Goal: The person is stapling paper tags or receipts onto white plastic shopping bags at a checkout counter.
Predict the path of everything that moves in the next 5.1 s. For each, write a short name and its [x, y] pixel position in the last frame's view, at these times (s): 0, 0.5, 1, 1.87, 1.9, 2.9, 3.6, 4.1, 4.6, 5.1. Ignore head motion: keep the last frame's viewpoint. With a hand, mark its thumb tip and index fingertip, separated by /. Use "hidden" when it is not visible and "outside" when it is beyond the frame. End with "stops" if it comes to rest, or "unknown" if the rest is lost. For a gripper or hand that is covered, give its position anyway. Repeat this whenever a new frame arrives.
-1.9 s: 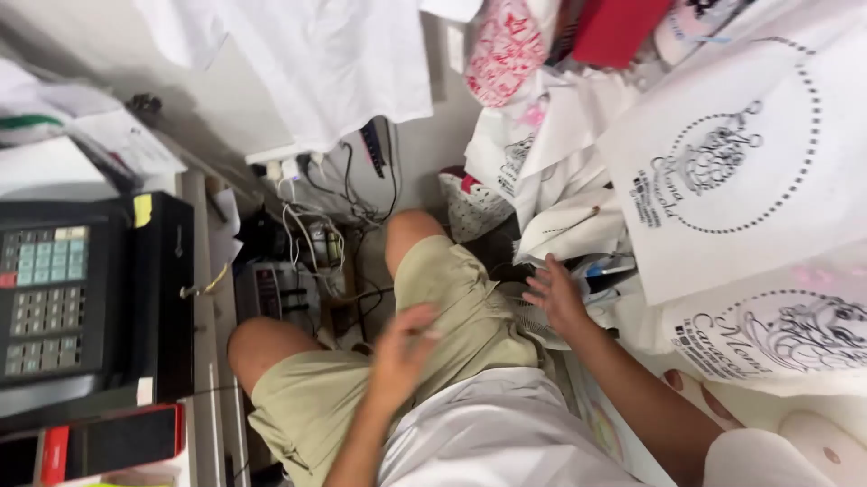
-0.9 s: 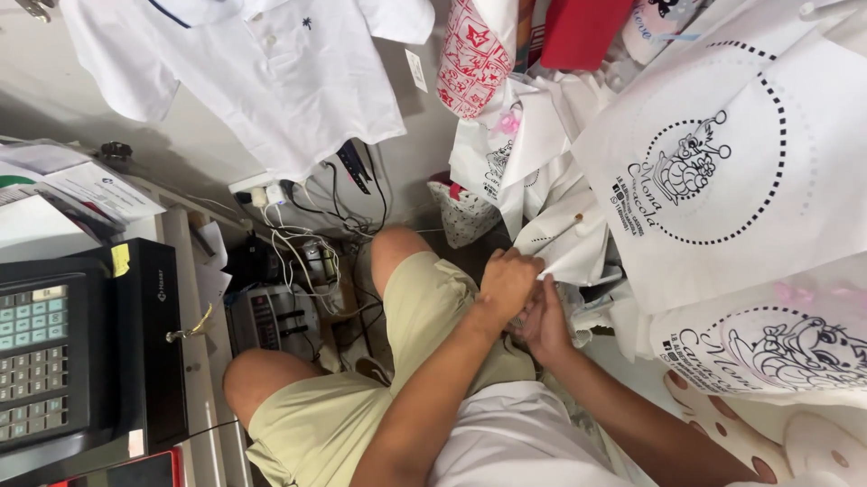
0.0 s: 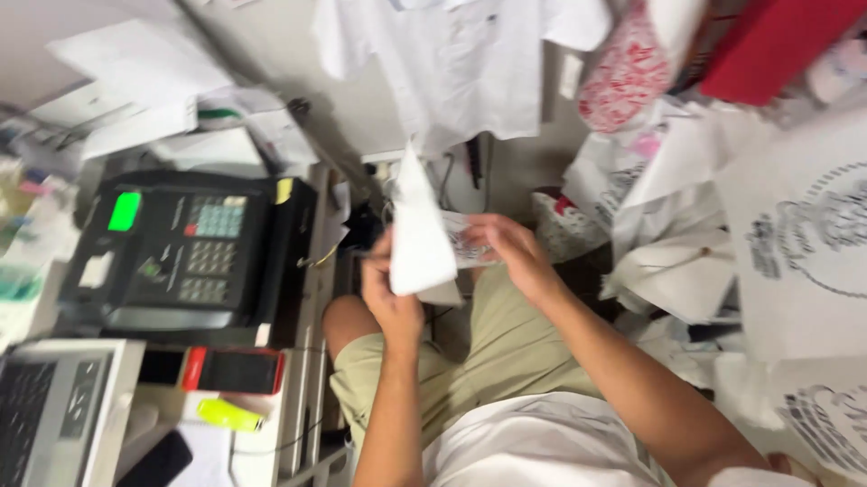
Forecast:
white printed shopping bag: [431, 237] [387, 323] [431, 324] [409, 359] [409, 357] [389, 374] [399, 342] [391, 345] [303, 432] [329, 389]
small paper receipt: hidden outside outside outside outside [306, 403] [330, 379] [312, 405] outside [227, 467]
left hand: [409, 259]/[402, 273] [353, 371]/[331, 295] [397, 367]/[368, 314] [227, 476]/[228, 469] [226, 478]/[224, 464] [329, 380]/[292, 375] [362, 349]/[347, 342] [354, 366]/[342, 361] outside/[220, 454] [321, 406]/[325, 416]
right hand: [489, 226]/[470, 217] [412, 345]/[412, 334] [402, 294]/[401, 294] [396, 350]/[394, 349] [396, 350]/[393, 349] [383, 376]/[378, 380] [385, 347]/[381, 330] [368, 335]/[347, 323] [285, 395]/[285, 389] [298, 381]/[299, 381]

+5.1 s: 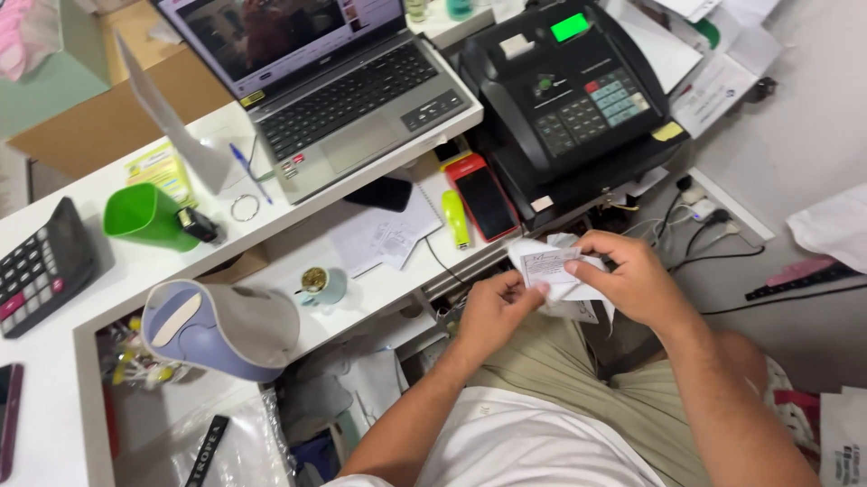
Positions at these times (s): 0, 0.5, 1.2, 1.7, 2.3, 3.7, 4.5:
white printed shopping bag: [566, 291] [609, 303] [592, 324] [565, 330] [527, 339] [575, 356] [550, 349]
small paper receipt: [549, 266] [578, 289] [567, 300] [548, 308] [502, 326] [541, 321] [501, 376]
neon yellow stapler: [455, 218] [455, 218] [455, 218] [455, 218] [451, 210] [583, 322] [471, 222]
left hand: [546, 292]/[534, 299] [562, 313]/[556, 334] [551, 296]/[558, 288] [529, 305]/[533, 301] [491, 317]/[493, 313] [558, 348]/[550, 316] [514, 380]/[517, 371]
right hand: [568, 263]/[569, 265] [606, 276]/[607, 275] [582, 295]/[578, 299] [551, 304]/[552, 310] [445, 233]/[465, 224] [584, 348]/[582, 307] [466, 237]/[478, 229]

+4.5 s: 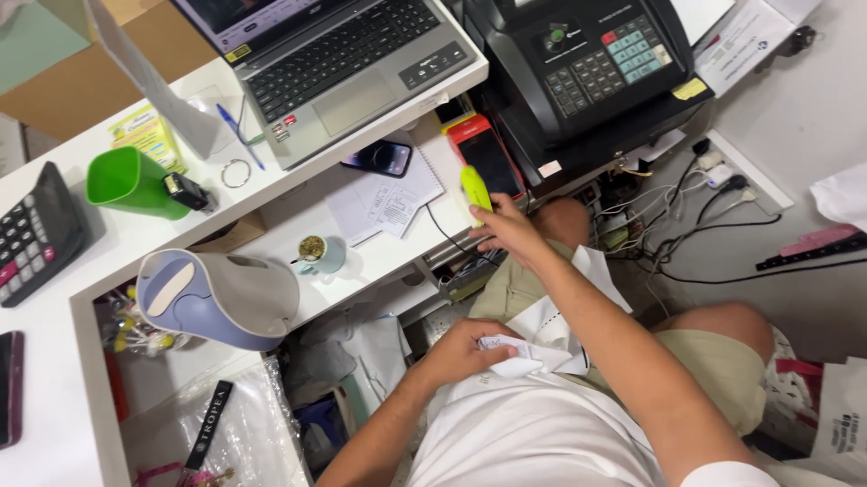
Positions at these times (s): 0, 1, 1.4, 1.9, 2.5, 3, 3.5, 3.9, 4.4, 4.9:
white printed shopping bag: [555, 325] [798, 355] outside hidden hidden hidden hidden hidden hidden hidden
left hand: [517, 353]/[520, 344] [725, 316]/[717, 309] [855, 372]/outside unknown
right hand: [470, 206]/[483, 198] [784, 356]/[799, 327] outside outside outside outside outside outside outside [798, 424]/[853, 418]

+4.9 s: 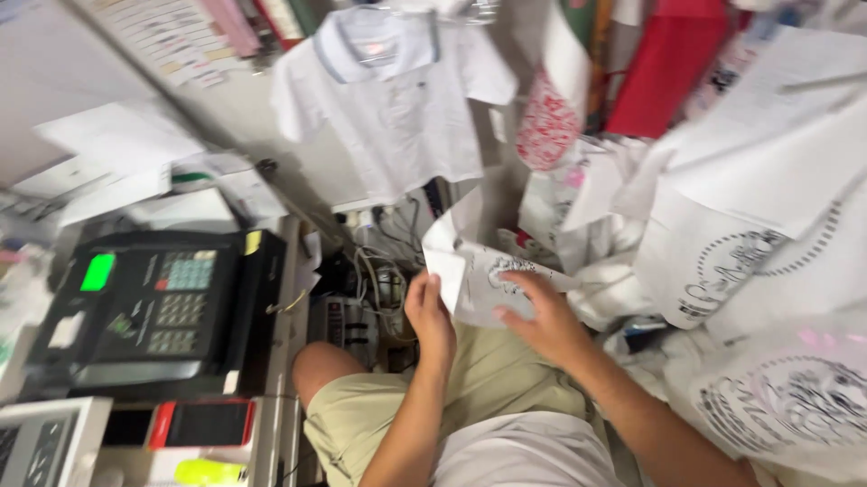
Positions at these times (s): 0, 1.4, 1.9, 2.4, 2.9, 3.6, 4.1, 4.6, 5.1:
white printed shopping bag: [485, 271] [382, 358] [386, 386] [389, 381] [378, 385] [399, 372] [379, 384] [393, 373] [398, 371]
small paper receipt: outside outside outside outside [226, 478] [326, 384] [285, 377] [348, 374] [349, 376]
left hand: [436, 276]/[439, 279] [361, 379]/[351, 362] [256, 470]/[251, 465] outside [272, 478]/[265, 467] [362, 373]/[325, 344] [325, 358]/[305, 346] [374, 368]/[368, 353] [368, 373]/[364, 359]
right hand: [498, 307]/[501, 275] [381, 319]/[367, 311] [375, 374]/[392, 372] [376, 371]/[391, 369] [384, 377]/[384, 372] [389, 371]/[383, 362] [388, 383]/[380, 369] [398, 375]/[380, 356] [398, 371]/[378, 353]

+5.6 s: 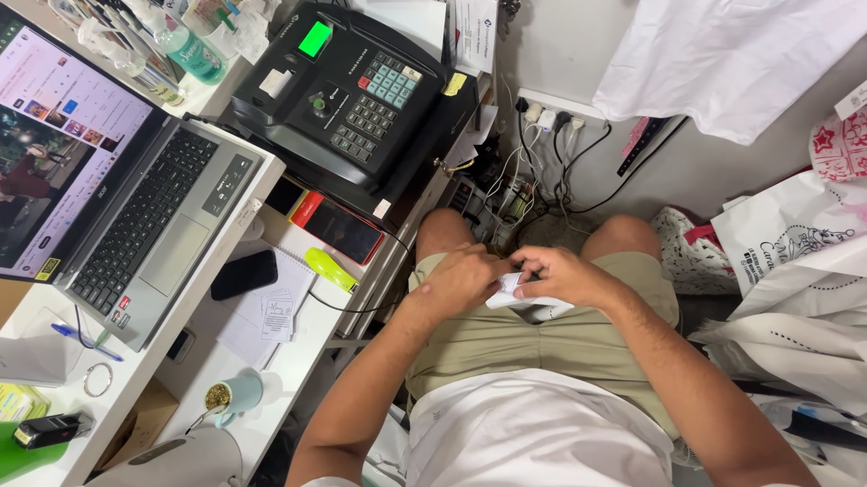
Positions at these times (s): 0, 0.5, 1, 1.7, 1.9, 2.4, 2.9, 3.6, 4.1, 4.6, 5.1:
white printed shopping bag: [535, 303] [530, 305] [531, 295] [510, 278] [511, 278] [510, 290] [509, 302] [539, 307] [533, 303] [538, 299] [528, 301]
small paper receipt: [508, 287] [512, 287] [511, 272] [498, 268] [499, 267] hidden hidden [505, 298] [504, 287] [522, 286] hidden
neon yellow stapler: [331, 269] [331, 269] [331, 269] [331, 269] [331, 269] [331, 269] [365, 258] [552, 284] [550, 286] [561, 278] [567, 252]
left hand: [500, 285]/[498, 280] [515, 293]/[509, 292] [507, 287]/[506, 276] [493, 275]/[494, 269] [489, 272]/[492, 265] [497, 292]/[495, 282] [493, 293]/[494, 288] [511, 293]/[513, 286] [516, 286]/[516, 284] [548, 304]/[540, 279] [522, 315]/[523, 283]
right hand: [519, 294]/[507, 270] [515, 292]/[514, 280] [520, 280]/[518, 271] [507, 275]/[510, 268] [505, 273]/[507, 268] [335, 286]/[365, 272] [381, 267]/[392, 254] [567, 305]/[547, 256] [568, 306]/[549, 265] [572, 297]/[557, 262] [584, 258]/[568, 234]

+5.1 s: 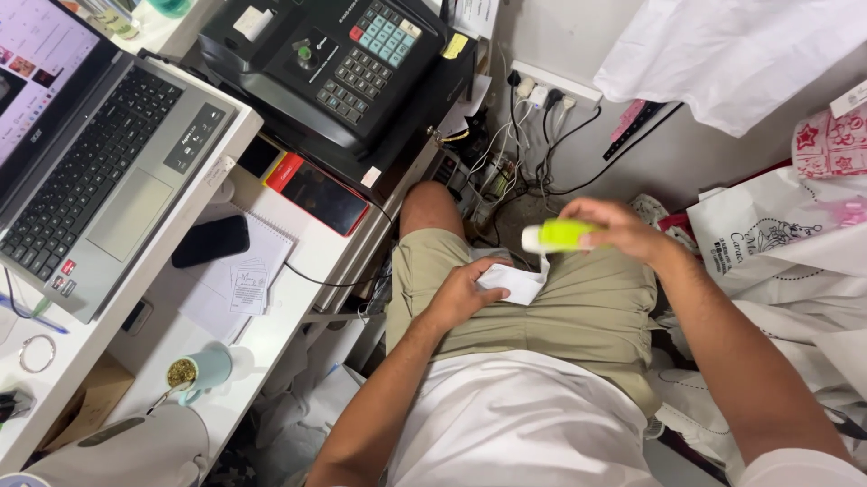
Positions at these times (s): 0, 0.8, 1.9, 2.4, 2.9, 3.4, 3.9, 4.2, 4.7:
white printed shopping bag: [515, 281] [482, 267] [476, 246] [449, 254] [451, 276] [621, 307] [772, 340] outside outside
neon yellow stapler: [561, 235] [367, 265] [341, 248] [306, 229] [306, 230] [306, 230] hidden hidden hidden
left hand: [508, 296]/[511, 264] [497, 300]/[500, 291] [409, 265]/[402, 254] [413, 294]/[412, 294] [428, 272]/[428, 269] [650, 259]/[675, 255] [863, 270]/outside outside outside
right hand: [576, 242]/[560, 217] [373, 267]/[387, 266] [348, 260]/[323, 228] [324, 253]/[327, 256] [461, 286]/[454, 266] [648, 346]/[680, 341] [793, 442]/[791, 415] outside outside

